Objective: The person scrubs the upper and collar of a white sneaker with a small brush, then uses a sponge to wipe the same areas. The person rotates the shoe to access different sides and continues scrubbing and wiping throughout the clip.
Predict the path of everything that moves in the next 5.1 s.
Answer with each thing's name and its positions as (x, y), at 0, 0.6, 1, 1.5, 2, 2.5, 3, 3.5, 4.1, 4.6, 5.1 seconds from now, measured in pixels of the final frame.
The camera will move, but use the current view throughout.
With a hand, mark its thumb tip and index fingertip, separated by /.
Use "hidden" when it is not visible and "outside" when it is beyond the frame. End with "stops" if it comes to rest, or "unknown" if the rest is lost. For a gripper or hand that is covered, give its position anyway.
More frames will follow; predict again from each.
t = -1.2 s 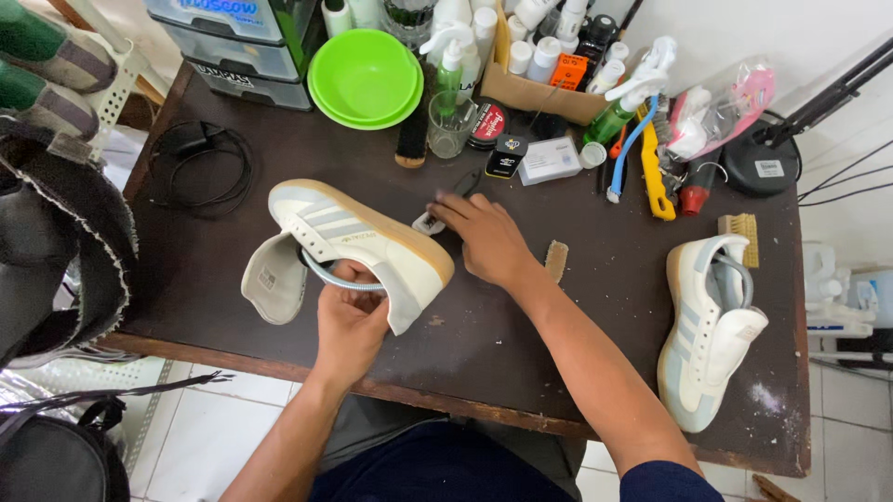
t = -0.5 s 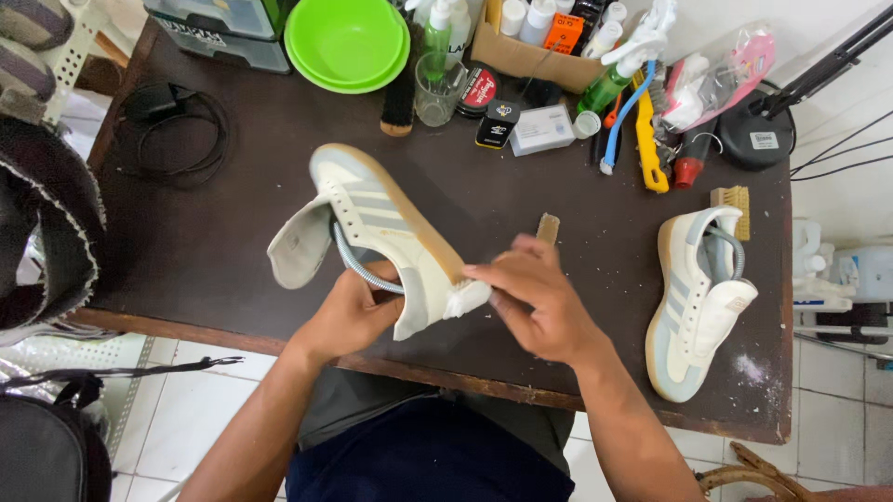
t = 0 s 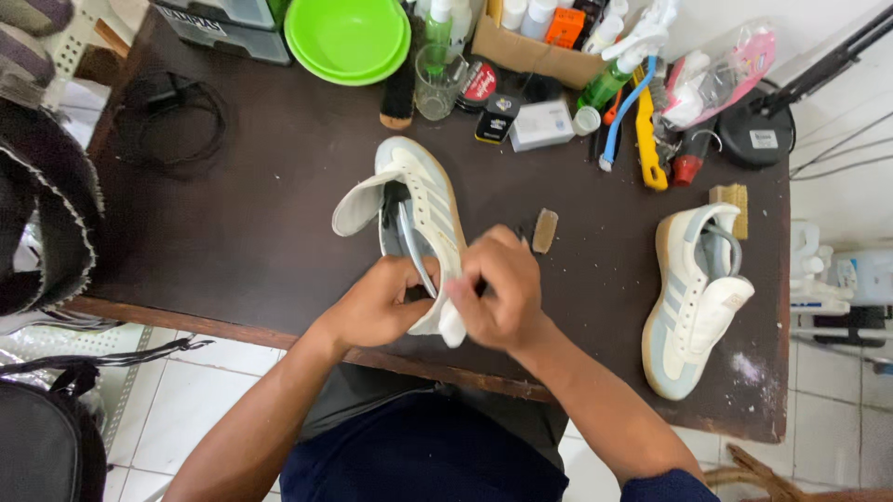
white sneaker with grey stripes: (416, 234) (426, 242) (432, 228) (426, 208) (435, 216) (447, 231) (445, 229) (431, 216) (417, 204) (372, 189) (394, 218)
small black-handled brush with white head: (481, 289) (499, 268) (495, 259) (495, 278) (510, 229) (527, 209) (519, 216) (491, 258) (488, 247) (484, 255) (505, 266)
left hand: (441, 298)/(451, 299) (443, 313)/(442, 315) (455, 297)/(450, 300) (452, 279)/(455, 278) (452, 285)/(450, 290) (465, 296)/(462, 296) (465, 297)/(465, 298) (459, 290)/(464, 286) (454, 278)/(453, 276) (432, 235)/(430, 238) (441, 256)/(445, 254)
right hand: (444, 285)/(467, 293) (473, 246)/(490, 293) (466, 244)/(482, 276) (450, 262)/(466, 295) (491, 192)/(508, 236) (504, 184)/(516, 229) (490, 195)/(505, 235) (453, 248)/(473, 276) (454, 242)/(469, 264) (449, 249)/(469, 282) (475, 266)/(488, 293)

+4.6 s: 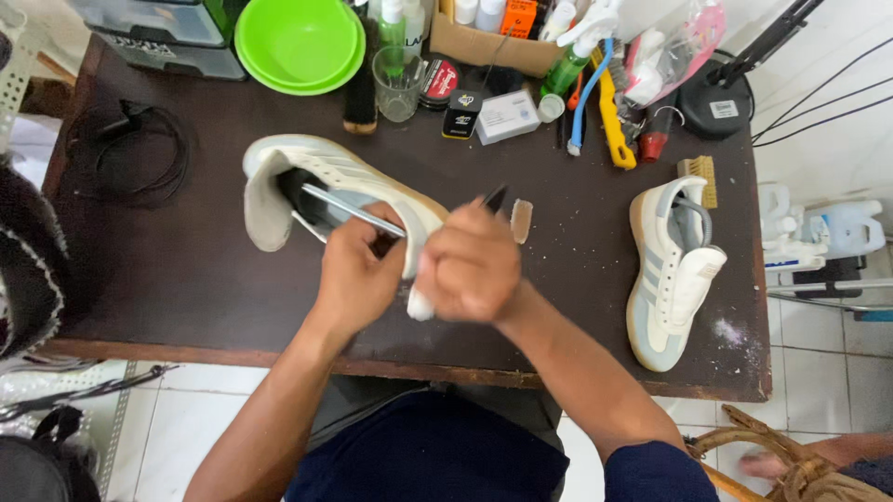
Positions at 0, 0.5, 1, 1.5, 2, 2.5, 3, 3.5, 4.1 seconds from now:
white sneaker with grey stripes: (342, 198) (368, 225) (390, 231) (377, 226) (425, 265) (449, 272) (415, 302) (401, 310) (400, 309)
small black-handled brush with white head: (458, 254) (479, 263) (527, 222) (553, 210) (518, 289) (534, 307) (496, 304) (536, 278) (512, 249)
left hand: (407, 238)/(405, 241) (419, 258)/(423, 256) (433, 264)/(439, 265) (421, 253)/(425, 255) (463, 264)/(494, 274) (430, 267)/(444, 244) (419, 252)/(408, 242) (428, 254)/(415, 242) (456, 250)/(423, 239)
right hand: (421, 252)/(446, 283) (448, 266)/(466, 292) (516, 195)/(514, 240) (530, 177)/(526, 230) (466, 307)/(504, 217) (494, 302)/(525, 231) (449, 291)/(467, 246) (533, 237)/(520, 241) (460, 262)/(488, 242)

